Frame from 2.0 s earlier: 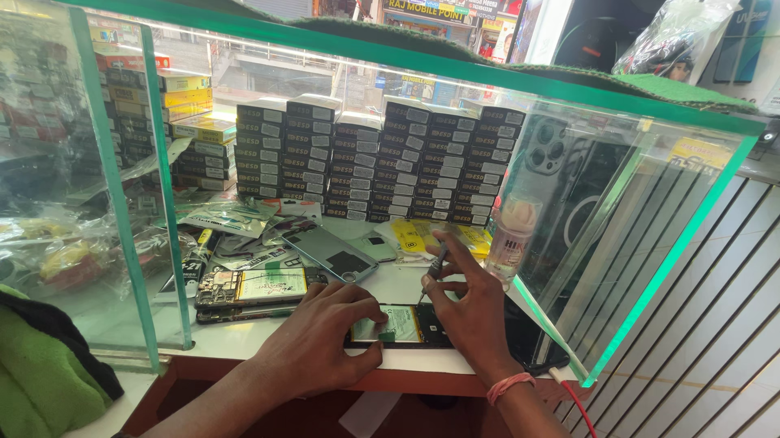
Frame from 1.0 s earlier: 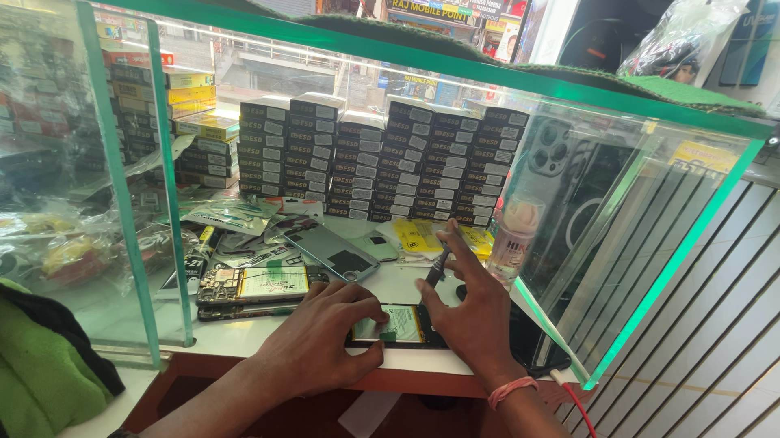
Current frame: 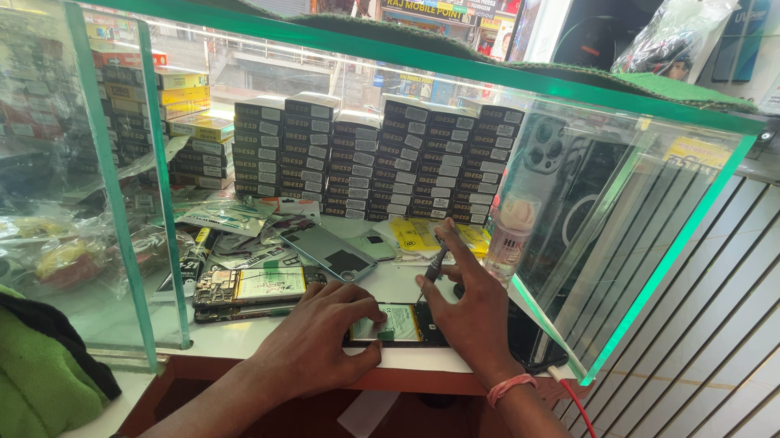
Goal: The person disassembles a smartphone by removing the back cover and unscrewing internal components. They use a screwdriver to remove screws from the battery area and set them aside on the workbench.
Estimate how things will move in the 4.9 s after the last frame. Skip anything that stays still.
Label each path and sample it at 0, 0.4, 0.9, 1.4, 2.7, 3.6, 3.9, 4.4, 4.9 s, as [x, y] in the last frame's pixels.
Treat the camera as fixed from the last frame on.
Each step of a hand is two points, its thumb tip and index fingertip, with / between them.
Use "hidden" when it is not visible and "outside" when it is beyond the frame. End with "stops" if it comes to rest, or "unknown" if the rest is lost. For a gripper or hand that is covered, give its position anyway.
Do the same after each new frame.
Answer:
grey precision screwdriver: [434, 268] [432, 266] [433, 267] [439, 268] [443, 260] [462, 257] [456, 264] [445, 268] [443, 270]
left hand: [373, 350]/[372, 325] [373, 349]/[372, 323] [373, 349]/[372, 323] [372, 350]/[373, 324] [391, 324]/[377, 313] [382, 277]/[389, 271] [401, 338]/[403, 317] [397, 341]/[402, 325] [398, 341]/[401, 326]
right hand: [424, 285]/[444, 224] [437, 288]/[445, 219] [424, 284]/[448, 221] [420, 283]/[452, 230] [430, 272]/[458, 226] [449, 262]/[478, 220] [439, 271]/[467, 224] [426, 281]/[450, 230] [424, 283]/[449, 231]

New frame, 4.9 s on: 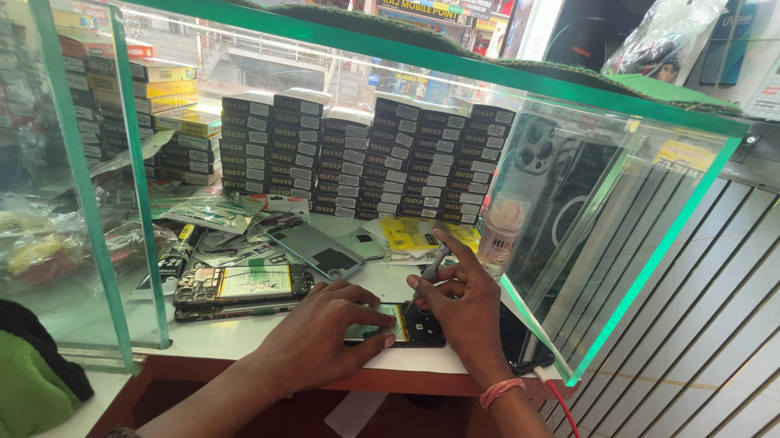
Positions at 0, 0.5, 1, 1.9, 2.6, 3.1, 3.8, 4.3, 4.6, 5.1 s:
grey precision screwdriver: [430, 270] [419, 272] [411, 276] [421, 275] stops
right hand: [411, 283]/[437, 230] [397, 286]/[416, 239] [397, 291]/[406, 235] [428, 290]/[429, 225] [413, 287]/[430, 231] [424, 289]/[430, 228] [415, 287]/[436, 230] [413, 289]/[435, 228] [415, 288]/[438, 232] [428, 294]/[435, 228]

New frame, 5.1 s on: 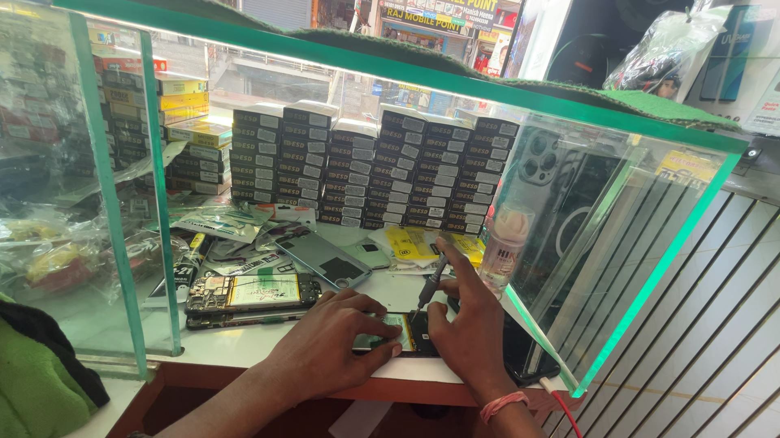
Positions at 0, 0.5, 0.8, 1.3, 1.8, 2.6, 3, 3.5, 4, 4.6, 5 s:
grey precision screwdriver: [431, 282] [457, 273] [448, 277] [439, 279] stops
left hand: [390, 353]/[392, 337] [390, 353]/[391, 337] [393, 336]/[398, 320] [398, 317]/[406, 313] stops
right hand: [435, 303]/[442, 238] [443, 276]/[474, 236] [434, 280]/[463, 239] [425, 290]/[447, 240] [423, 291]/[447, 240] [410, 295]/[437, 247] [414, 291]/[432, 244] [412, 292]/[435, 245] [410, 293]/[436, 236] [424, 296]/[437, 239] [419, 295]/[438, 240]

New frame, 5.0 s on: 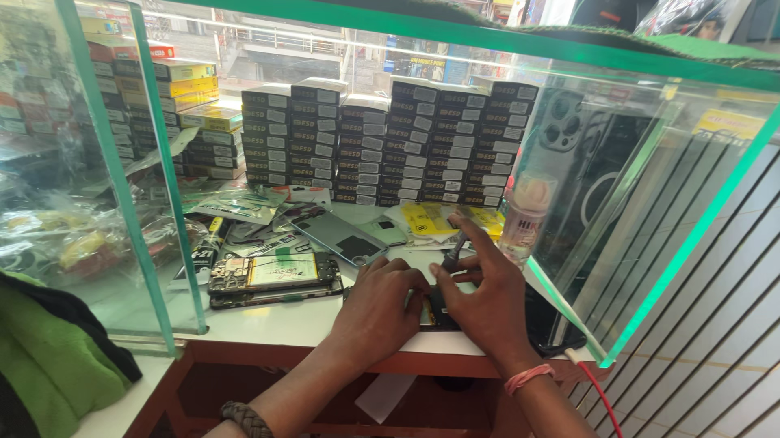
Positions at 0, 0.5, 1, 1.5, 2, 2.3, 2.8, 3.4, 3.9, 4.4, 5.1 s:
grey precision screwdriver: [451, 258] [451, 258] [451, 258] [449, 259] [456, 255] [469, 252] [470, 252] [470, 254] [471, 254] [470, 255] [472, 269]
left hand: [416, 297]/[423, 294] [416, 298]/[422, 294] [404, 284]/[418, 276] [415, 296]/[427, 291] [423, 300]/[425, 293] [423, 299]/[418, 299] [435, 309]/[423, 289] [393, 287]/[383, 281] [390, 272]/[390, 268] [404, 325]/[402, 301] [407, 337]/[396, 303]
right hand: [435, 272]/[453, 215] [442, 275]/[454, 214] [444, 270]/[454, 211] [463, 278]/[458, 211] [443, 263]/[467, 214] [454, 257]/[480, 212] [454, 259]/[482, 214] [452, 260]/[481, 217] [452, 260]/[482, 216] [450, 259]/[474, 216] [456, 273]/[481, 229]

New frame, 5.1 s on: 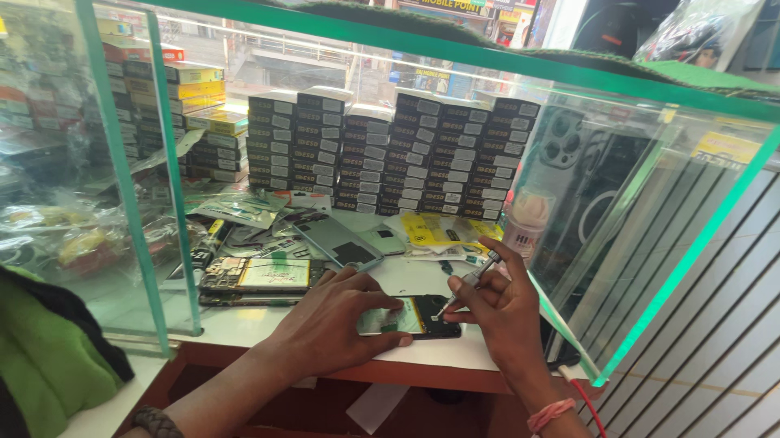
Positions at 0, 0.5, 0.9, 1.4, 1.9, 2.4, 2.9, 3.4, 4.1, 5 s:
grey precision screwdriver: [470, 280] [461, 286] [453, 287] [438, 283] [448, 282] [447, 282] [450, 280] [450, 283] [441, 284] [449, 285]
right hand: [455, 284]/[481, 241] [442, 297]/[464, 243] [426, 303]/[451, 248] [420, 295]/[427, 243] [428, 290]/[439, 242] [428, 292]/[442, 242] [436, 291]/[443, 243] [438, 290]/[446, 247] [430, 298]/[429, 247] [437, 297]/[447, 242]

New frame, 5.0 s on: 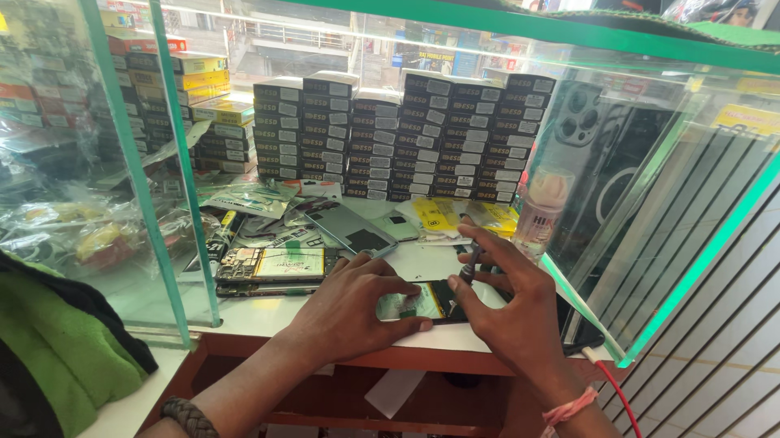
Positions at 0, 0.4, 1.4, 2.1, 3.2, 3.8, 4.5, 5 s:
grey precision screwdriver: [467, 271] [469, 269] [468, 277] [472, 270] [481, 264] [496, 258] [505, 252] [499, 261]
left hand: [425, 329]/[412, 295] [424, 329]/[410, 298] [426, 331]/[411, 298] [425, 331]/[410, 298] [432, 329]/[420, 289] [429, 294]/[434, 296] [396, 279]/[410, 266] [415, 334]/[417, 307]
right hand: [455, 283]/[463, 226] [460, 284]/[471, 225] [485, 291]/[471, 224] [475, 286]/[476, 224] [465, 272]/[491, 225] [478, 263]/[514, 222] [481, 261]/[517, 218] [482, 269]/[507, 223]

